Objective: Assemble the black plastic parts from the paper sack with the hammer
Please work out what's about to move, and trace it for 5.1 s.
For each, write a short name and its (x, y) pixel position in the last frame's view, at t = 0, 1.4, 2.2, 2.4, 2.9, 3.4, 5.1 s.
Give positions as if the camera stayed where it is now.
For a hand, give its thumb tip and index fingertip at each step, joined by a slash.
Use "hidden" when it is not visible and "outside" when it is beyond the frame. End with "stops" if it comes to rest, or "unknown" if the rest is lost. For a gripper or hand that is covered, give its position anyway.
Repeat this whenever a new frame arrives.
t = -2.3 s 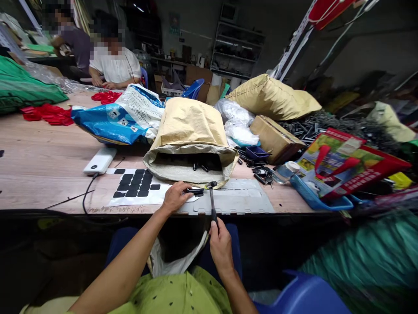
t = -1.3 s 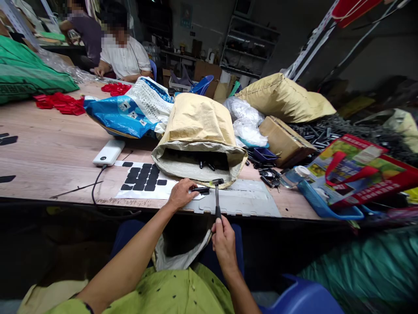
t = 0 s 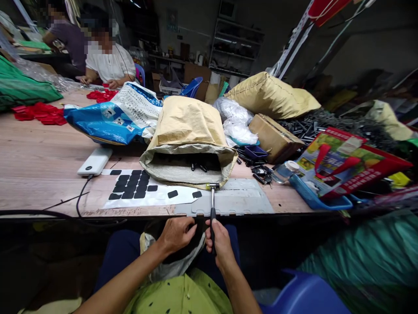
small hammer with black grip: (213, 214) (212, 208) (204, 210) (206, 211) (212, 215) (213, 216) hidden
black plastic part: hidden (192, 191) (190, 191) (190, 191) (189, 191) (188, 226) hidden
left hand: (194, 226)/(193, 227) (191, 194)/(192, 191) (190, 194)/(191, 190) (189, 194)/(190, 190) (188, 194)/(188, 189) (186, 228)/(187, 224) (190, 194)/(191, 189)
right hand: (212, 216)/(207, 222) (212, 222)/(209, 220) (204, 226)/(200, 224) unknown

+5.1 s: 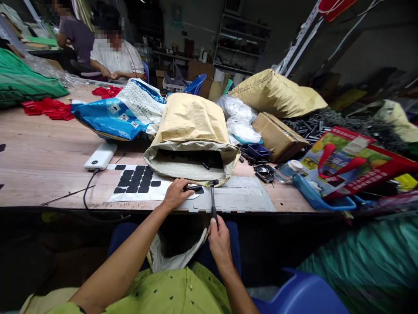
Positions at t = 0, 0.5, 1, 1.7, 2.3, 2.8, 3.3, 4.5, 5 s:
small hammer with black grip: hidden (208, 205) (210, 208) (213, 212) (213, 212) (214, 211) (214, 211) (212, 207) (209, 204)
black plastic part: (191, 188) (191, 188) (191, 187) (193, 187) (178, 228) hidden hidden hidden hidden
left hand: (193, 190)/(194, 186) (192, 190)/(193, 187) (192, 190)/(192, 186) (193, 190)/(193, 188) (177, 232)/(178, 231) (205, 167)/(204, 172) (205, 168)/(201, 168) (195, 189)/(196, 185) (195, 190)/(196, 185)

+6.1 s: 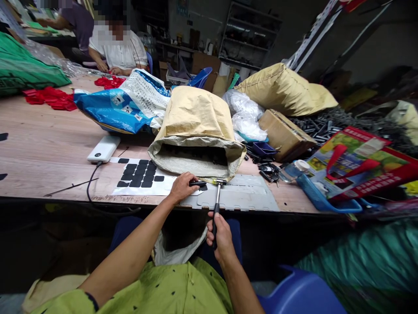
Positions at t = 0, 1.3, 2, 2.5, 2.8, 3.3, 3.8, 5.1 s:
small hammer with black grip: (217, 208) (218, 208) (218, 209) (217, 203) (213, 203) (211, 202) (218, 208) (219, 209)
black plastic part: hidden hidden (209, 165) (198, 184) (198, 184) (198, 183) (199, 184) hidden
left hand: (197, 186)/(197, 182) (216, 176)/(213, 180) (207, 170)/(205, 168) (200, 187)/(201, 183) (200, 186)/(201, 183) (199, 186)/(201, 182) (199, 187)/(200, 182) (182, 227)/(182, 226)

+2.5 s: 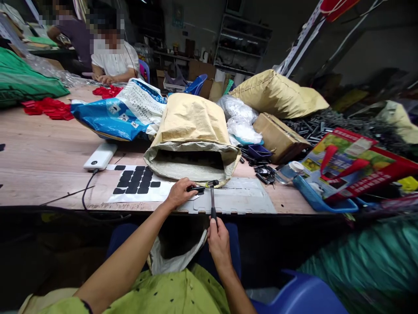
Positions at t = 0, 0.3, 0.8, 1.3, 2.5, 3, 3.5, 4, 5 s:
black plastic part: hidden hidden hidden hidden hidden hidden (208, 173) (195, 186) (195, 187)
left hand: (196, 191)/(197, 187) (196, 190)/(197, 187) (195, 190)/(197, 187) (195, 191)/(196, 186) (179, 232)/(179, 232) (215, 169)/(216, 166) (207, 176)/(207, 174) (195, 190)/(195, 186) (194, 189)/(194, 186)

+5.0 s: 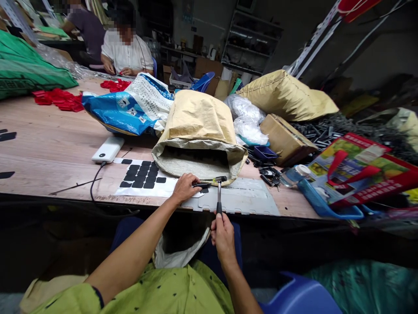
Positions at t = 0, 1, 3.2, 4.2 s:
black plastic part: (201, 185) (203, 212) hidden hidden
left hand: (199, 187)/(199, 184) (201, 213)/(201, 211) (201, 188)/(202, 184) (200, 188)/(200, 184)

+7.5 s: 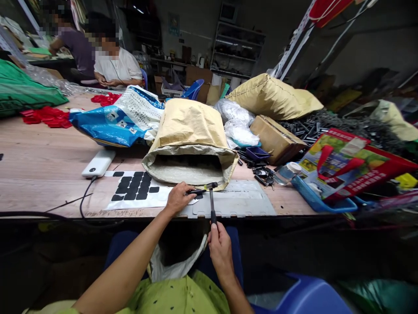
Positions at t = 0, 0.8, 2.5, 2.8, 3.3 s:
small hammer with black grip: hidden (204, 209) (217, 214) stops
left hand: (194, 194)/(195, 189) (194, 194)/(195, 191) (175, 240)/(174, 244) (185, 244)/(183, 244) (191, 160)/(190, 159)

